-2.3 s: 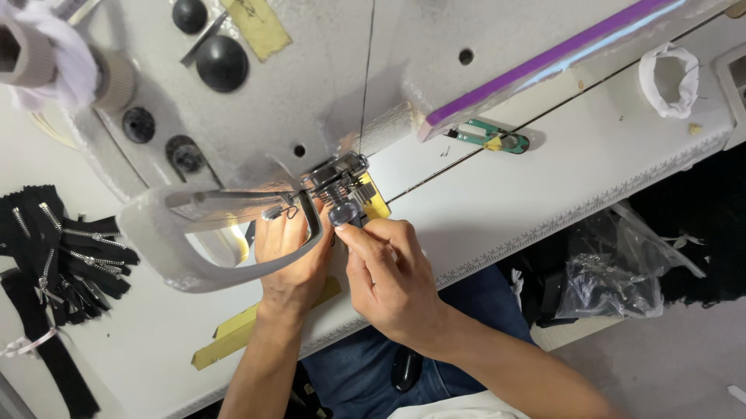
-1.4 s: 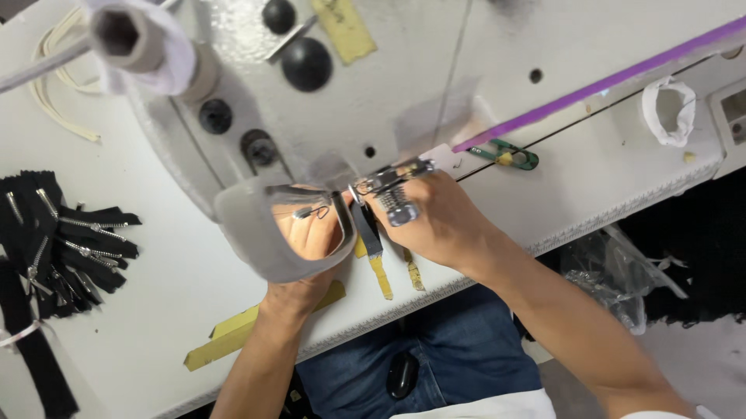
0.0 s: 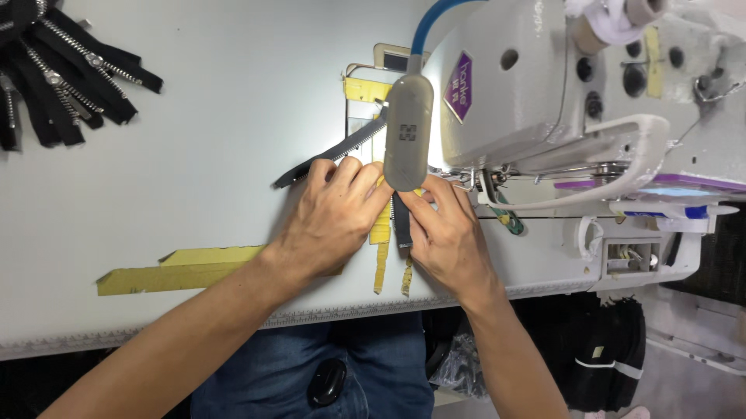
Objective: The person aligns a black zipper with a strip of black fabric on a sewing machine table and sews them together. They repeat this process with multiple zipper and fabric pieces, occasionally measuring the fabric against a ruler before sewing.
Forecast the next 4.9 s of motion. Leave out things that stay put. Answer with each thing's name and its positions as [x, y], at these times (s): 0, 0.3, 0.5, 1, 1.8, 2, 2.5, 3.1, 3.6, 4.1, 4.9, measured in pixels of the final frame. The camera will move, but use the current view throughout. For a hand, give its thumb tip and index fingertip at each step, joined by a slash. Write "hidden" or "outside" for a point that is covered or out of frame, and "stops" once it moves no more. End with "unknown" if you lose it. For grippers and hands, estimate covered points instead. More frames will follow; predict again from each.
black zipper with metal teeth: [371, 130] [369, 130] [373, 127] [370, 116] [403, 176] [404, 176] [404, 178] [353, 134] [358, 122] [360, 121] [355, 129]
left hand: [374, 192]/[389, 186] [379, 193]/[381, 192] [376, 190]/[379, 190] [367, 182]/[386, 166] [382, 236]/[399, 214] [382, 235]/[400, 213] [379, 232]/[409, 209] [385, 209]/[407, 190] [367, 201]/[394, 186] [374, 204]/[391, 197] [395, 233]/[405, 217]
right hand: [416, 206]/[396, 188] [416, 204]/[400, 192] [418, 205]/[404, 198] [412, 206]/[402, 194] [388, 253]/[394, 229] [388, 256]/[396, 229] [389, 258]/[397, 231] [386, 242]/[396, 215] [392, 235]/[394, 212] [405, 221]/[404, 196] [419, 234]/[403, 213]

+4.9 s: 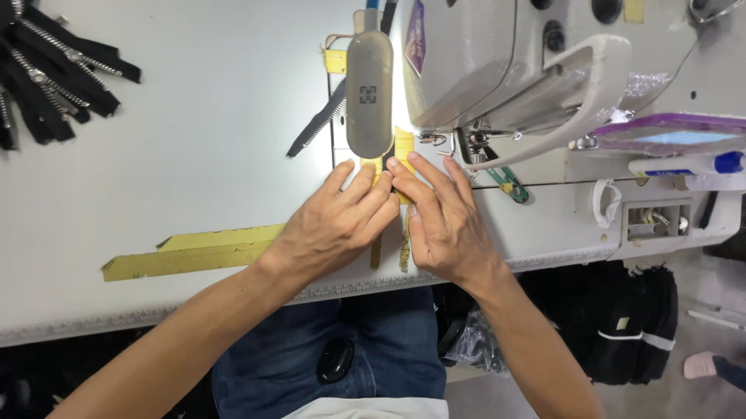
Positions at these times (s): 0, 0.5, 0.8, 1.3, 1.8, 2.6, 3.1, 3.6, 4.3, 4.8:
black zipper with metal teeth: [338, 99] [337, 68] [343, 59] [343, 55] [339, 55] [333, 31] [308, 29] [216, 222] [269, 244] [325, 229]
left hand: [388, 205]/[397, 188] [382, 184]/[392, 170] [380, 180]/[392, 166] [379, 182]/[386, 169] [374, 173]/[388, 150] [329, 119]/[348, 86] [242, 80]/[260, 65] [147, 264]/[132, 232] [274, 204]/[264, 203] [322, 220]/[295, 193]
right hand: [412, 204]/[394, 184] [410, 182]/[394, 164] [408, 178]/[393, 156] [418, 186]/[398, 163] [416, 182]/[407, 156] [414, 176]/[405, 154] [414, 172]/[415, 146] [331, 230]/[317, 210] [266, 317]/[271, 289] [344, 208]/[359, 188]

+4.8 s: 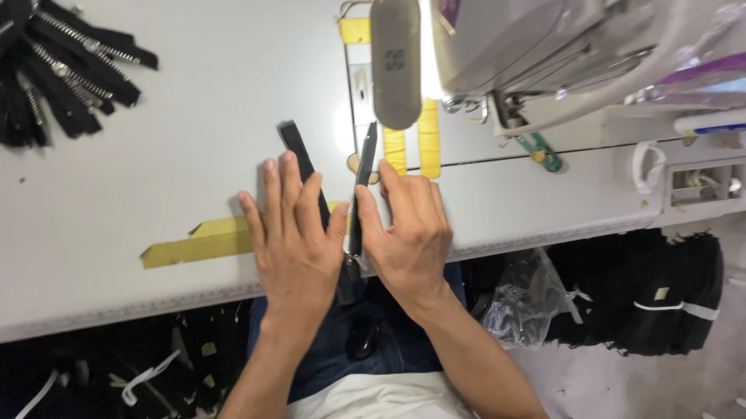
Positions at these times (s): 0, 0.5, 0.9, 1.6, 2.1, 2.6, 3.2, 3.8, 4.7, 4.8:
black zipper with metal teeth: [347, 209] [369, 181] [398, 189] [388, 193] [397, 178] stops
black fabric strip: hidden hidden hidden hidden outside outside [253, 286] [245, 256] [245, 248] [248, 248]
left hand: [344, 200]/[315, 174] [367, 192]/[354, 162] [397, 192]/[383, 155] [359, 208]/[345, 174] outside outside [170, 317]/[203, 282] [223, 263]/[213, 257] [210, 251]/[199, 259] [206, 251]/[198, 259]
right hand: [366, 187]/[380, 165] [379, 171]/[388, 156] [406, 162]/[419, 135] [404, 169]/[394, 132] [429, 174]/[425, 147] [379, 267]/[382, 236] [330, 288]/[304, 274] [323, 252]/[318, 250] [332, 233]/[337, 240] [332, 233]/[337, 242]

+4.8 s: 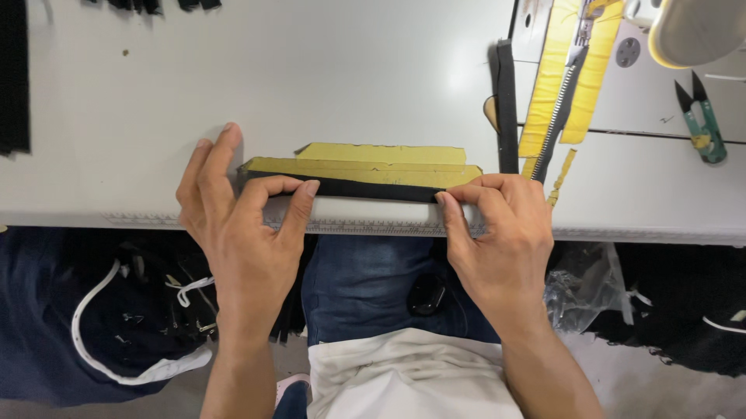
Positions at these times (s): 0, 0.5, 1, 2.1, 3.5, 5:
left hand: [312, 183]/[299, 189] [317, 180]/[295, 195] [292, 207]/[331, 199] [328, 229]/[338, 195] [265, 199]/[249, 184] [255, 185]/[272, 179]
right hand: [448, 190]/[453, 201] [447, 190]/[455, 204] [449, 204]/[438, 197] [454, 225]/[437, 207] [441, 247]/[405, 202] [438, 235]/[405, 201]

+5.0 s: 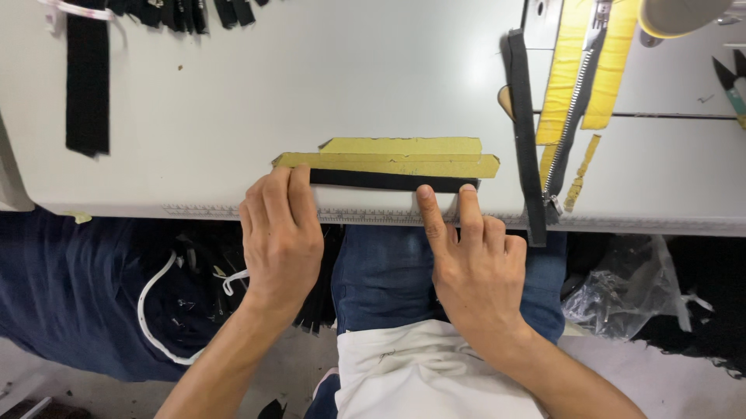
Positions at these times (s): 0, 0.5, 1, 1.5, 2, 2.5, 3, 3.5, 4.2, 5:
black fabric strip: [379, 180] [377, 180] [374, 178] [384, 180] [443, 215] [619, 168] [575, 150] [572, 139] [584, 126] [594, 126]
left hand: [286, 174]/[300, 168] [329, 210]/[358, 180] [270, 205]/[284, 167] [449, 192]/[448, 163] [475, 217]/[466, 211] [635, 192]/[655, 165] [550, 86]/[570, 81] [551, 61]/[561, 75] [569, 46]/[569, 42] [545, 68]/[591, 36]
right hand: [458, 221]/[423, 188] [460, 222]/[424, 187] [471, 220]/[430, 186] [466, 235]/[454, 201] [541, 260]/[559, 223] [647, 160]/[625, 168] [609, 64]/[590, 102] [614, 66]/[612, 75] [602, 39]/[616, 29] [577, 168]/[600, 135]

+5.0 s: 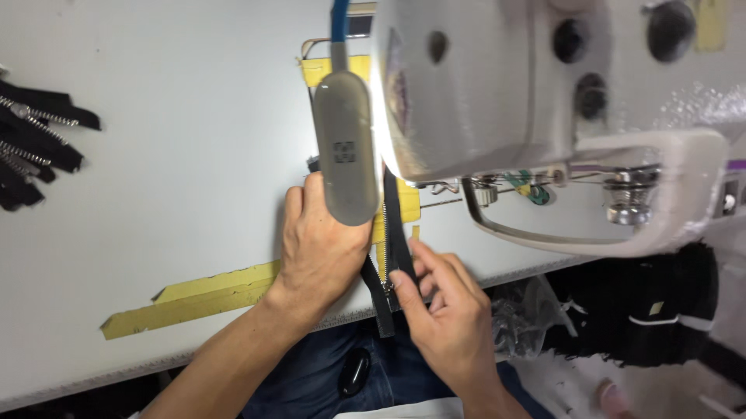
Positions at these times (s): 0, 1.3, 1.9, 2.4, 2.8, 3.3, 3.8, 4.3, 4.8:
black zipper with metal teeth: [380, 250] [375, 251] [378, 246] [381, 248] [381, 245] [381, 243] [380, 236] [373, 240] [360, 229]
black fabric strip: [399, 239] [390, 255] [394, 257] [398, 263] [398, 261] [395, 261] [390, 250] [378, 231] [398, 235]
left hand: [345, 198]/[374, 168] [346, 190]/[356, 172] [361, 200]/[366, 199] [370, 193]/[361, 206] [374, 186]/[363, 202] [376, 188]/[364, 194] [367, 185]/[362, 178] [351, 187]/[355, 161] [350, 286]/[361, 259]
right hand: [397, 276]/[409, 241] [393, 191]/[387, 178] [390, 198]/[390, 178] [395, 198]/[385, 161] [391, 193]/[380, 152] [395, 201]/[390, 154] [391, 199]/[389, 165] [402, 241]/[399, 209] [415, 311]/[422, 283]

